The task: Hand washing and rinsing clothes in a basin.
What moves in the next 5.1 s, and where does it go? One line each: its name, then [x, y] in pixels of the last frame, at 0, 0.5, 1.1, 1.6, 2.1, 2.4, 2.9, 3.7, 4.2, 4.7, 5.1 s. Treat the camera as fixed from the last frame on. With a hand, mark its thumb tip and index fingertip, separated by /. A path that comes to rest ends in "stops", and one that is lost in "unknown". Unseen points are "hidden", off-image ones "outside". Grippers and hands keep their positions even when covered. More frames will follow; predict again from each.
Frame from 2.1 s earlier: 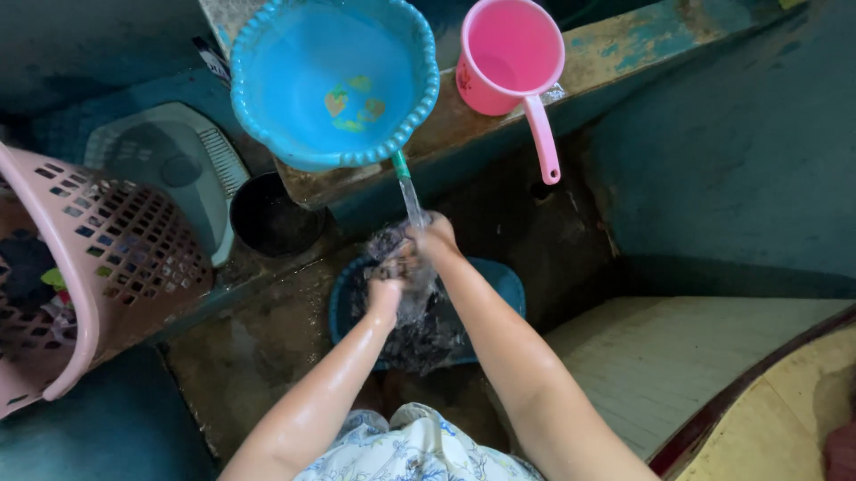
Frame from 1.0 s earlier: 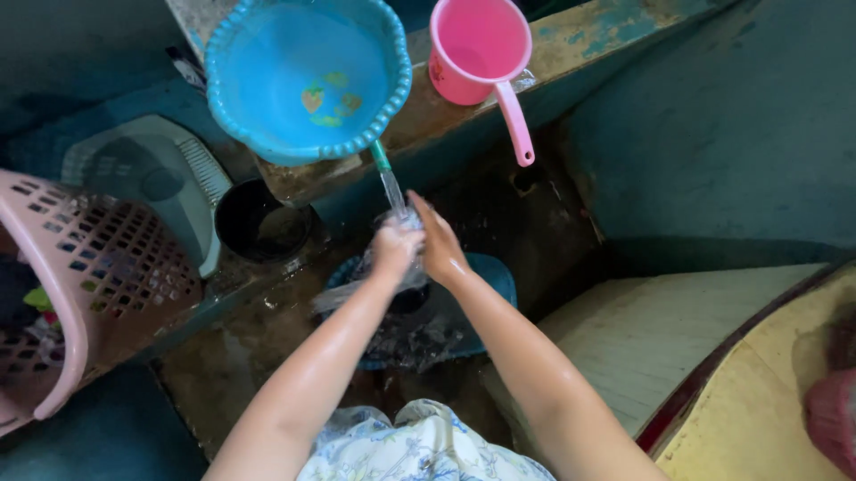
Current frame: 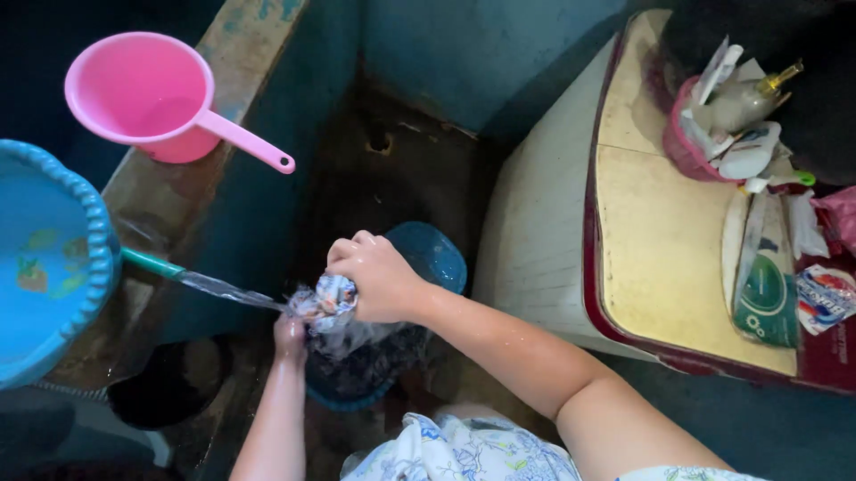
white garment with orange and blue print: [328, 307] [295, 307] [256, 309] [251, 290] [232, 304] [247, 290] [228, 294] [221, 294] [236, 312] [293, 338] [286, 316]
left hand: [318, 308]/[316, 287] [279, 315]/[257, 297] [221, 322]/[256, 287] [239, 285]/[263, 265] [231, 313]/[265, 276] [218, 302]/[238, 272] [206, 298]/[237, 269] [217, 299]/[236, 270] [206, 310]/[229, 283] [288, 336]/[311, 324] [307, 308]/[293, 289]
right hand: [331, 314]/[330, 290] [284, 312]/[269, 295] [245, 314]/[244, 303] [231, 299]/[237, 260] [220, 296]/[207, 277] [263, 285]/[272, 266] [249, 311]/[240, 278] [247, 310]/[227, 254] [285, 331]/[269, 345] [257, 285]/[250, 286] [270, 314]/[245, 287]

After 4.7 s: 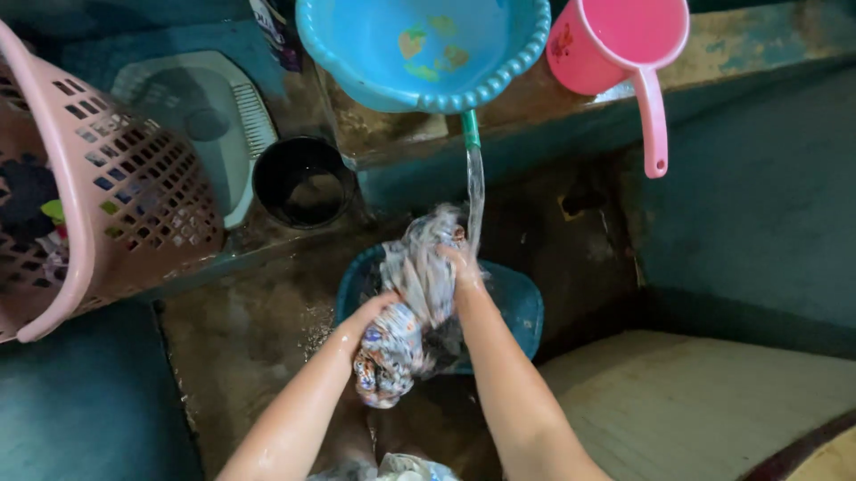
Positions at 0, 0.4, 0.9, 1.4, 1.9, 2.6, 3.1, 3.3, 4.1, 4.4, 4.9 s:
white garment with orange and blue print: [408, 305] [429, 291] [410, 274] [409, 288] [422, 285] [447, 264] [407, 239] [387, 233] [10, 213] [120, 225] [120, 225]
dark gray patterned garment: [439, 353] [439, 353] [439, 353] [439, 353] [439, 353] [439, 353] [439, 353] [439, 353] [439, 353] [411, 342] [372, 328]
left hand: [403, 298]/[419, 304] [436, 294]/[439, 270] [420, 262]/[406, 238] [391, 258]/[417, 248] [398, 258]/[421, 259] [431, 248]/[458, 245] [377, 277]/[367, 255] [347, 314]/[329, 282] outside [199, 341]/[178, 321] [353, 349]/[347, 338]
right hand: [437, 249]/[426, 241] [440, 287]/[443, 250] [411, 271]/[425, 233] [399, 291]/[403, 276] [448, 252]/[435, 239] [438, 272]/[464, 235] [419, 225]/[391, 213] [362, 241]/[336, 238] outside [222, 349]/[194, 318] [393, 354]/[396, 333]

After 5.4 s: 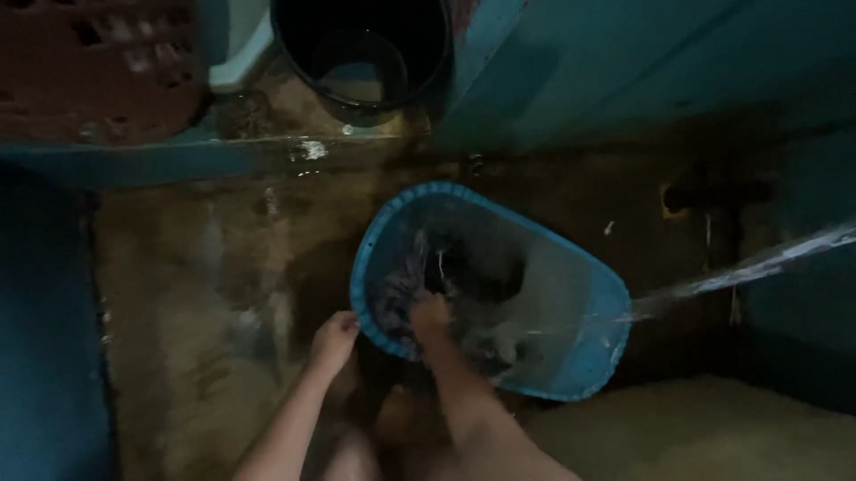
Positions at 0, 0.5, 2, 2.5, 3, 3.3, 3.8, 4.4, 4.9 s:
dark gray patterned garment: [408, 297] [477, 325] [619, 136] [554, 143] hidden outside [678, 140] [611, 117] [645, 107]
left hand: [357, 322]/[354, 314] [380, 345]/[380, 333] [597, 92]/[583, 98] [525, 121]/[519, 119] outside outside [623, 89]/[637, 49] [522, 109]/[506, 119] [539, 105]/[555, 71]
right hand: [416, 325]/[408, 298] [561, 347]/[552, 334] [643, 46]/[647, 33] [593, 78]/[585, 84] unknown

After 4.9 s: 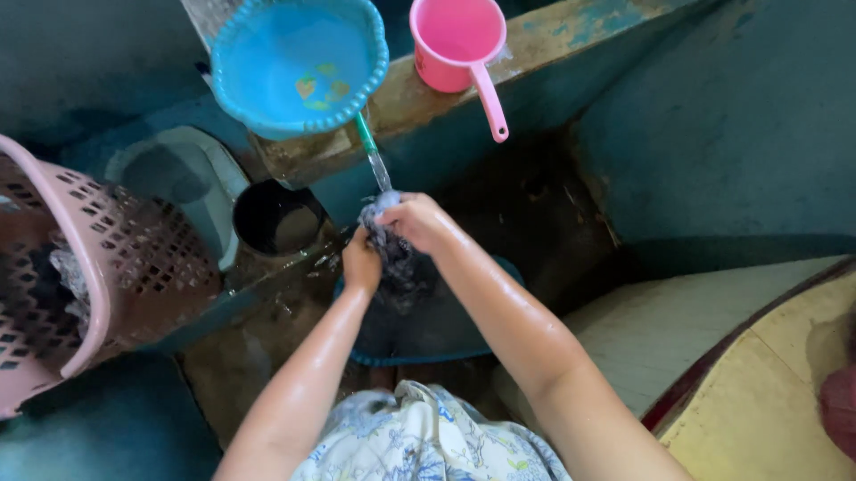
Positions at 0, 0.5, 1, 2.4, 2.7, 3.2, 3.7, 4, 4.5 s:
dark gray patterned garment: [392, 244] [380, 249] [412, 250] [414, 251] [405, 253] [413, 286] [398, 259] [409, 242] [397, 249]
left hand: [371, 244]/[374, 226] [335, 238]/[343, 236] [356, 226]/[358, 226] [427, 252]/[427, 240] [373, 225]/[404, 235] [406, 254]/[409, 251] [375, 235]/[397, 233] [399, 228]/[413, 231] [366, 232]/[399, 234]
right hand: [384, 213]/[380, 203] [414, 221]/[414, 222] [457, 216]/[468, 218] [411, 225]/[408, 236] [394, 236]/[401, 228] [406, 241]/[406, 257] [375, 251]/[385, 247] [409, 220]/[418, 241] [391, 243]/[397, 229]

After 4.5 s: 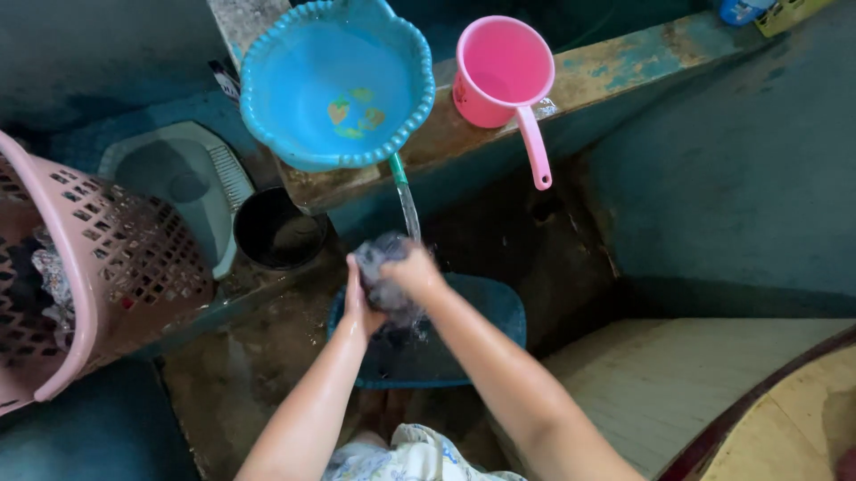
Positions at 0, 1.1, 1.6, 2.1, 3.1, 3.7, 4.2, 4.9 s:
dark gray patterned garment: [388, 274] [396, 272] [383, 252] [394, 270] [397, 278] [390, 285] [392, 266] [380, 272]
left hand: [357, 255]/[391, 258] [393, 255]/[404, 255] [398, 254]/[399, 253] [367, 265]/[403, 271] [355, 255]/[392, 258] [410, 256]/[408, 245] [390, 256]/[401, 258] [355, 245]/[371, 250]
right hand: [382, 267]/[388, 251] [398, 235]/[406, 250] [391, 283]/[391, 224] [385, 245]/[402, 209] [388, 249]/[394, 242] [397, 244]/[392, 238] [381, 274]/[400, 257] [390, 245]/[383, 222]

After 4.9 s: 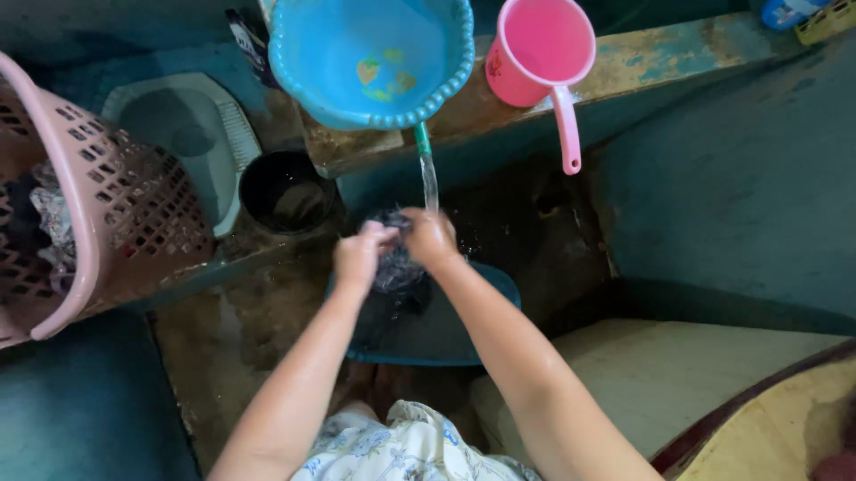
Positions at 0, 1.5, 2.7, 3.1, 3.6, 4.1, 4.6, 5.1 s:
dark gray patterned garment: [393, 257] [396, 248] [381, 305] [386, 262] [390, 233] [409, 249] [407, 246] [382, 237]
left hand: [371, 226]/[386, 232] [379, 216]/[410, 213] [392, 317]/[402, 332] [401, 313]/[403, 279] [417, 254]/[418, 247] [374, 248]/[412, 254] [391, 223]/[416, 219] [357, 238]/[397, 221]
right hand: [407, 230]/[403, 206] [429, 253]/[437, 229] [409, 236]/[392, 238] [409, 251]/[420, 236] [408, 269]/[425, 209] [412, 236]/[401, 211] [433, 239]/[433, 238] [400, 274]/[406, 224]

